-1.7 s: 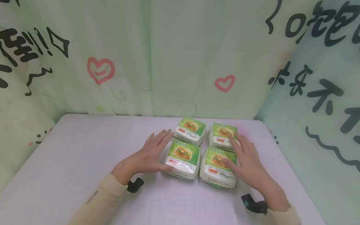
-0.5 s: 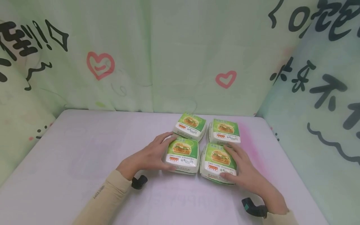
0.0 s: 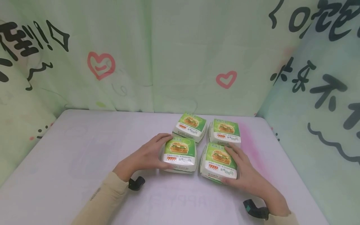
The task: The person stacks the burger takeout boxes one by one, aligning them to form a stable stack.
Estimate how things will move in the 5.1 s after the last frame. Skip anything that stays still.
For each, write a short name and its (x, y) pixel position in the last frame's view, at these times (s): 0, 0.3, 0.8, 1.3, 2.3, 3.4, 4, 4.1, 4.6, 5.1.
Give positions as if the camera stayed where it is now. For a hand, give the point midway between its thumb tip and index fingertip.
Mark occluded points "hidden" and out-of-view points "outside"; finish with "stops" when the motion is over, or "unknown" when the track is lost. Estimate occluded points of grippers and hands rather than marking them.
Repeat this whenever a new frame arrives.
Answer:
green and white burger box: (180, 154) (173, 152) (165, 155) (167, 159) (167, 159) (166, 160) (165, 170) (167, 172) (169, 174) (169, 175)
green and white burger box: (219, 163) (219, 164) (219, 164) (219, 163) (215, 157) (194, 145) (177, 150) (175, 150) (172, 150) (172, 151)
left hand: (178, 150) (171, 149) (163, 152) stops
right hand: (226, 161) (227, 161) (228, 161) (229, 161) (226, 155) (208, 145) (190, 148) (189, 149) (185, 150) (185, 151)

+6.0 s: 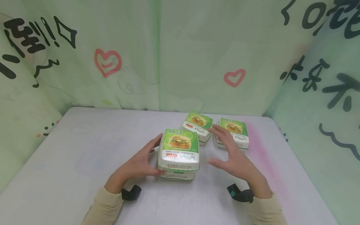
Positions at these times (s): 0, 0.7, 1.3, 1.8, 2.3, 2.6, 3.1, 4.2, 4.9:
green and white burger box: (233, 133) (233, 133) (231, 134) (231, 134) (231, 134) (231, 135) (234, 136) (230, 128) (224, 125)
left hand: (170, 152) (166, 146) (170, 147) stops
right hand: (213, 144) (241, 133) (238, 129) (237, 130) (237, 132) (238, 133) (241, 133) (240, 125) (234, 123)

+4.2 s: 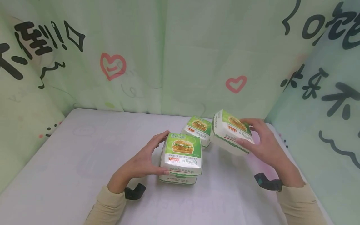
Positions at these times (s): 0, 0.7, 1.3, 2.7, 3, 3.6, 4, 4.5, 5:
green and white burger box: (232, 132) (227, 129) (210, 130) (186, 140) (184, 140) (184, 142) stops
right hand: (241, 130) (236, 127) (221, 129) (195, 142) (195, 142) (199, 141) (210, 132) (230, 120) (227, 124)

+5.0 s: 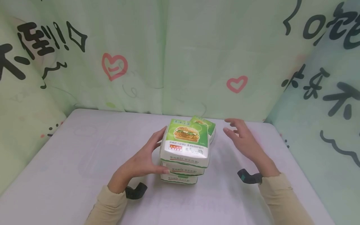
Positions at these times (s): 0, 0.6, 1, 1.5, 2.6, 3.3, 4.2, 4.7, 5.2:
green and white burger box: (205, 127) (205, 127) (205, 127) (205, 127) (213, 130) (217, 118) (219, 110) (220, 105) (208, 112)
right hand: (228, 124) (223, 129) (215, 132) (211, 133) (221, 132) (231, 121) (236, 112) (238, 108) (228, 114)

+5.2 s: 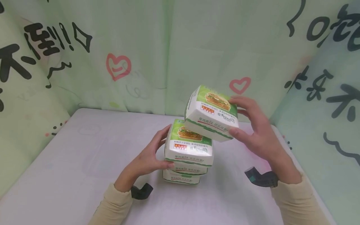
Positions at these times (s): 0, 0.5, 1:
green and white burger box: (212, 113) (198, 121) (199, 123)
right hand: (232, 115) (220, 122) (219, 122)

